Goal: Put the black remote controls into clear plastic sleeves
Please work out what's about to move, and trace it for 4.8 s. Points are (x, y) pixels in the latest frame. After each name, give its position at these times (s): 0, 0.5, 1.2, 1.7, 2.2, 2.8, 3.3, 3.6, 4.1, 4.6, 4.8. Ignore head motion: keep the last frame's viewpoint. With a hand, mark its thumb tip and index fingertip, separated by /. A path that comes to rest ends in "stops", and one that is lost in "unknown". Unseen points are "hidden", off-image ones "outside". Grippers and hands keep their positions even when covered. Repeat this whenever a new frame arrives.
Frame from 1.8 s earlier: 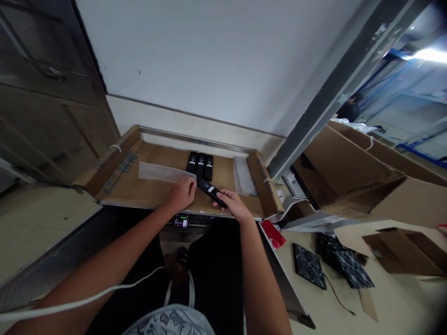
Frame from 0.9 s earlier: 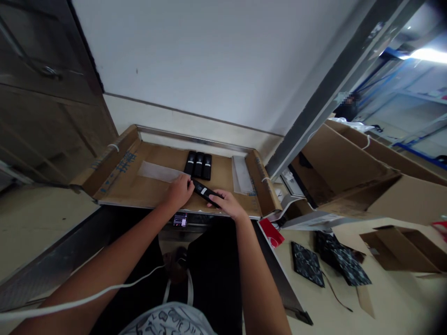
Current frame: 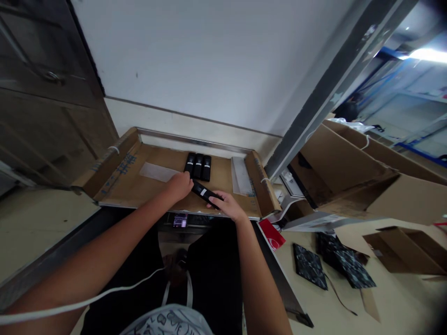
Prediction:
black remote control: (206, 194) (207, 194) (206, 194) (206, 193) (205, 192) (204, 192) (211, 190) (218, 186) (210, 185) stops
clear plastic sleeve: (164, 174) (164, 175) (165, 172) (166, 172) (164, 172) (163, 173) (169, 169) (173, 176) stops
left hand: (190, 179)/(188, 181) (192, 181)/(191, 182) (190, 180)/(189, 181) (192, 176)/(194, 175) (190, 176)/(191, 178) (185, 177)/(191, 177) (184, 173)/(188, 173) (189, 178)/(193, 178) (193, 185)/(197, 185) (188, 186)/(193, 188) (187, 184)/(192, 187)
right hand: (209, 197)/(207, 197) (209, 198)/(207, 197) (208, 198)/(206, 197) (209, 198)/(207, 195) (208, 199)/(206, 196) (207, 200)/(206, 197) (214, 196)/(214, 195) (205, 195)/(207, 192) (200, 194)/(202, 190) (203, 194)/(205, 191) (204, 194)/(207, 191)

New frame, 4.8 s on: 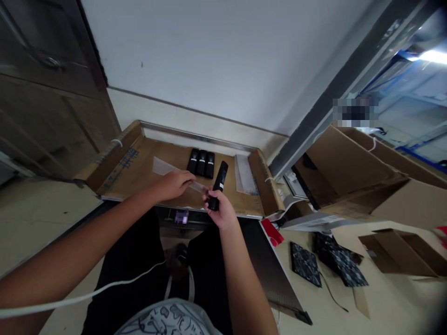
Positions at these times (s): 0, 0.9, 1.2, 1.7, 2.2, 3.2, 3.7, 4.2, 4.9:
black remote control: (218, 185) (214, 188) (210, 188) (211, 189) (208, 203) (204, 203) (203, 201) (200, 195) (194, 191)
clear plastic sleeve: (178, 175) (177, 178) (174, 177) (177, 177) (173, 174) (187, 171) (187, 170) (185, 168) (183, 175)
left hand: (191, 181)/(196, 184) (186, 181)/(194, 180) (197, 188)/(194, 185) (192, 186)/(194, 186) (194, 182)/(194, 185) (193, 187)/(197, 188) (193, 187)/(195, 190) (198, 190)/(201, 192) (192, 183)/(194, 183)
right hand: (209, 192)/(211, 189) (205, 197)/(204, 188) (202, 194)/(202, 187) (202, 196)/(202, 188) (204, 210)/(206, 215) (201, 212)/(206, 217) (198, 204)/(202, 208) (195, 200)/(199, 185) (198, 192)/(197, 185)

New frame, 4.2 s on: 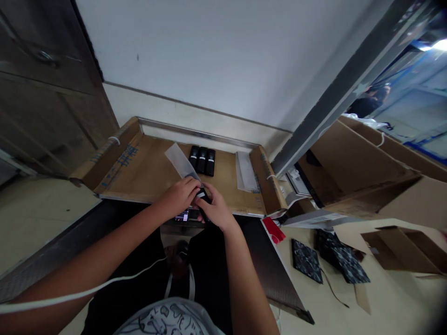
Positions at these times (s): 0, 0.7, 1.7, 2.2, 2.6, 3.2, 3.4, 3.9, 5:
black remote control: (200, 194) (193, 190) (194, 180) (194, 173) (190, 174) (190, 177) (179, 170) (174, 169) (173, 177)
clear plastic sleeve: (184, 166) (182, 173) (189, 180) (193, 172) (192, 171) (190, 169) (179, 164) (181, 174) (181, 183)
left hand: (198, 188)/(201, 191) (191, 181)/(194, 182) (191, 174)/(193, 175) (202, 164)/(203, 164) (204, 158)/(205, 157) (175, 169)/(178, 180) (171, 170)/(181, 179) (171, 163)/(177, 161) (158, 165)/(163, 158)
right hand: (194, 199)/(199, 183) (197, 191)/(196, 183) (199, 182)/(200, 179) (196, 169)/(201, 168) (197, 167)/(199, 167) (185, 144)/(185, 150) (174, 153)/(170, 157) (198, 193)/(204, 182) (195, 207)/(197, 202)

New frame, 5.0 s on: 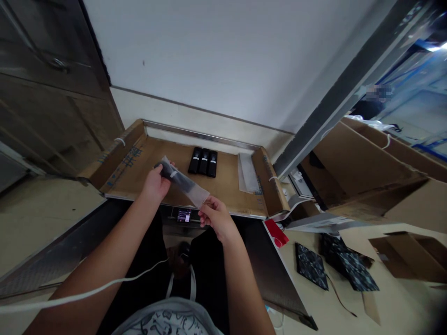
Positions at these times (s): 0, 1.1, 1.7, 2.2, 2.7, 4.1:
black remote control: (175, 178) (189, 178) (189, 177) (184, 175) (150, 152) (146, 153)
clear plastic sleeve: (184, 183) (192, 186) (191, 184) (186, 180) (147, 162) (142, 160)
left hand: (161, 165)/(166, 158) (177, 160)/(182, 164) (173, 155)/(177, 158) (178, 155)/(180, 163) (161, 153)/(155, 144) (173, 175)/(174, 170)
right hand: (197, 207)/(199, 202) (181, 196)/(192, 198) (183, 199)/(191, 195) (176, 192)/(188, 195) (210, 186)/(214, 187) (226, 187)/(225, 191)

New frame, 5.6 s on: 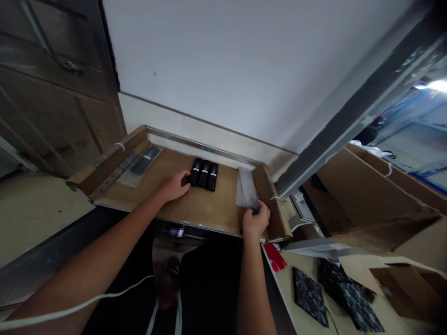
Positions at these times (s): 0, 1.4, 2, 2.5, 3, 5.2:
clear plastic sleeve: (248, 191) (169, 177) (174, 175) (175, 176) (173, 175) (171, 171)
black remote control: (212, 177) (212, 177) (212, 177) (212, 177) (212, 177) (200, 201)
left hand: (189, 185)/(191, 177) (175, 173)/(178, 173) (179, 175)/(182, 173) (179, 175)/(182, 172) (178, 175)/(181, 171) (178, 167)/(179, 168)
right hand: (253, 210)/(256, 201) (211, 191)/(213, 186) (183, 227)/(185, 222) (185, 229)/(185, 224) (186, 236)/(183, 237) (209, 206)/(205, 207)

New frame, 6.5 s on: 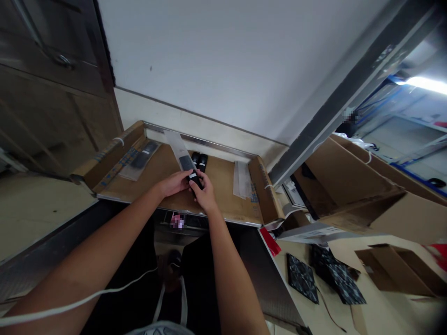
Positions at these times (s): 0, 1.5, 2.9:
clear plastic sleeve: (181, 154) (195, 161) (197, 165)
left hand: (194, 171)/(198, 173) (197, 185)/(197, 186) (192, 174)/(190, 178)
right hand: (191, 182)/(195, 172) (207, 176)/(210, 181) (194, 181)/(202, 180)

